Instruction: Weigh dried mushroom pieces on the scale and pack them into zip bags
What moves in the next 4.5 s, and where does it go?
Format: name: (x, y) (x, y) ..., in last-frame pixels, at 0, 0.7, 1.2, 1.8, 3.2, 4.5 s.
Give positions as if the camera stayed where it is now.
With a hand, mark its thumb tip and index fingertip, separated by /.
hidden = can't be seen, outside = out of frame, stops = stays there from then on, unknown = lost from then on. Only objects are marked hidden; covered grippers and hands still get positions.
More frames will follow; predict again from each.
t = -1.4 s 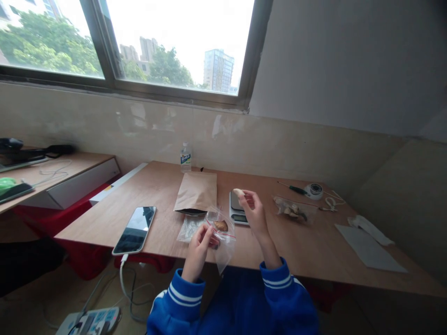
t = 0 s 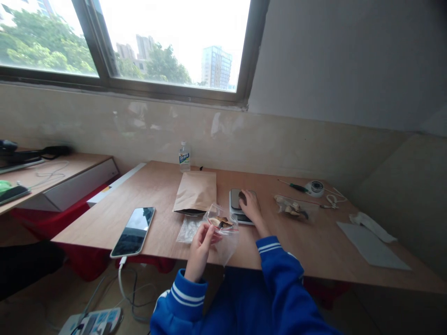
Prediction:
clear zip bag with red seal: (223, 231) (218, 230) (244, 239) (235, 250) (238, 248) (244, 261)
left hand: (216, 226)/(215, 232) (208, 225)/(209, 230) (218, 231)/(219, 226) (215, 235)/(219, 235) (216, 232)/(216, 229) (239, 248)/(244, 247)
right hand: (241, 197)/(240, 192) (247, 207)/(239, 203) (270, 229)/(253, 223) (255, 236)/(241, 231) (265, 236)/(261, 233) (246, 252)/(243, 250)

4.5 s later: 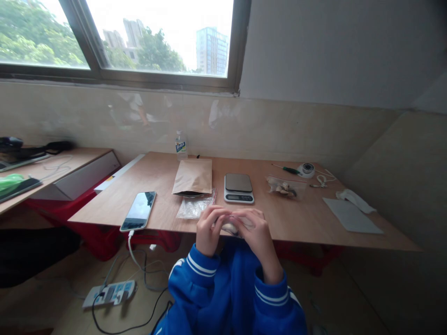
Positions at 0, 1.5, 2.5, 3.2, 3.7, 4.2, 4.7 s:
left hand: (225, 214)/(230, 214) (225, 211)/(227, 209) (224, 213)/(226, 212) (221, 211)/(221, 211) (223, 213)/(223, 213) (220, 213)/(221, 213) (214, 211)/(214, 212)
right hand: (231, 217)/(230, 217) (229, 215)/(230, 202) (230, 216)/(227, 214) (231, 216)/(229, 216) (231, 217)/(230, 214) (237, 215)/(233, 215) (240, 214)/(237, 217)

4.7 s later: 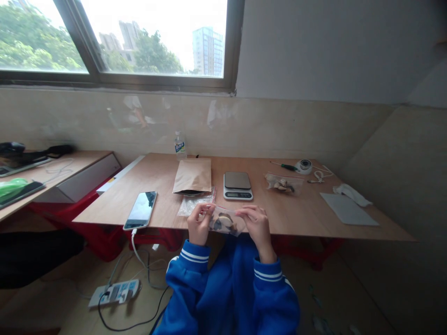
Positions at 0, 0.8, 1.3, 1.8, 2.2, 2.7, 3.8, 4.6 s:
clear zip bag with red seal: (227, 221) (219, 223) (227, 220) (279, 188) (278, 192) stops
left hand: (213, 207)/(214, 208) (203, 205)/(204, 207) unknown
right hand: (238, 210)/(235, 212) (242, 214)/(240, 217) (243, 215)/(236, 211) (303, 178)/(307, 182) (246, 223)/(240, 222) (201, 215)/(198, 211) (198, 195)/(197, 191) (206, 198)/(203, 192)

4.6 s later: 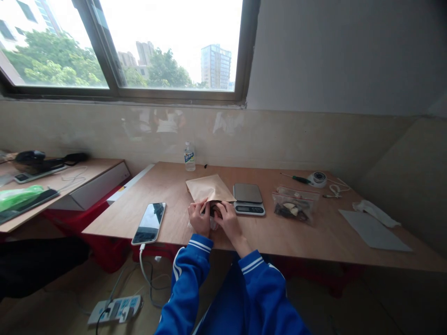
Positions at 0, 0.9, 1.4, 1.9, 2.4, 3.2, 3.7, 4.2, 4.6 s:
handful of dried mushroom pieces: (217, 209) (249, 188) (244, 192) (242, 191) (246, 190) stops
brown dried mushroom piece: hidden hidden hidden hidden hidden hidden hidden (214, 207) (248, 199)
right hand: (217, 212)/(214, 205) (247, 186)/(246, 182) (249, 195)/(247, 190) (245, 189)/(244, 184) (240, 228)/(233, 222) (227, 222)/(220, 212) (213, 214)/(212, 198) (214, 214)/(207, 204) (245, 201)/(247, 197)

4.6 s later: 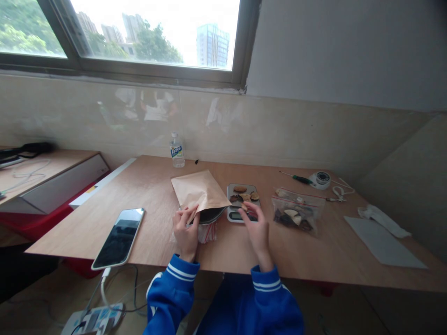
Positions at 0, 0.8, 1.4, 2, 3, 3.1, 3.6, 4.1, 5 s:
right hand: (241, 211)/(243, 205) (207, 229)/(197, 217) (197, 210)/(191, 208) (247, 207)/(249, 209) (217, 240)/(210, 238) (219, 239)/(210, 233) unknown

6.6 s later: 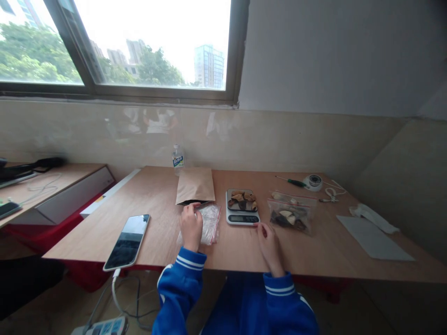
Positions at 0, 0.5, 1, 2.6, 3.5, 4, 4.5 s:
thin tan dried mushroom piece: hidden hidden hidden hidden (223, 215) (238, 203) (237, 204)
left hand: (196, 212)/(199, 205) (188, 202)/(188, 200) (188, 204)/(186, 197) (196, 207)/(196, 211) (190, 205)/(190, 208) stops
right hand: (259, 224)/(254, 226) (258, 224)/(253, 225) (197, 242)/(194, 228) (203, 212)/(197, 216) (228, 219)/(225, 212) (241, 210)/(238, 202) (223, 231)/(215, 231)

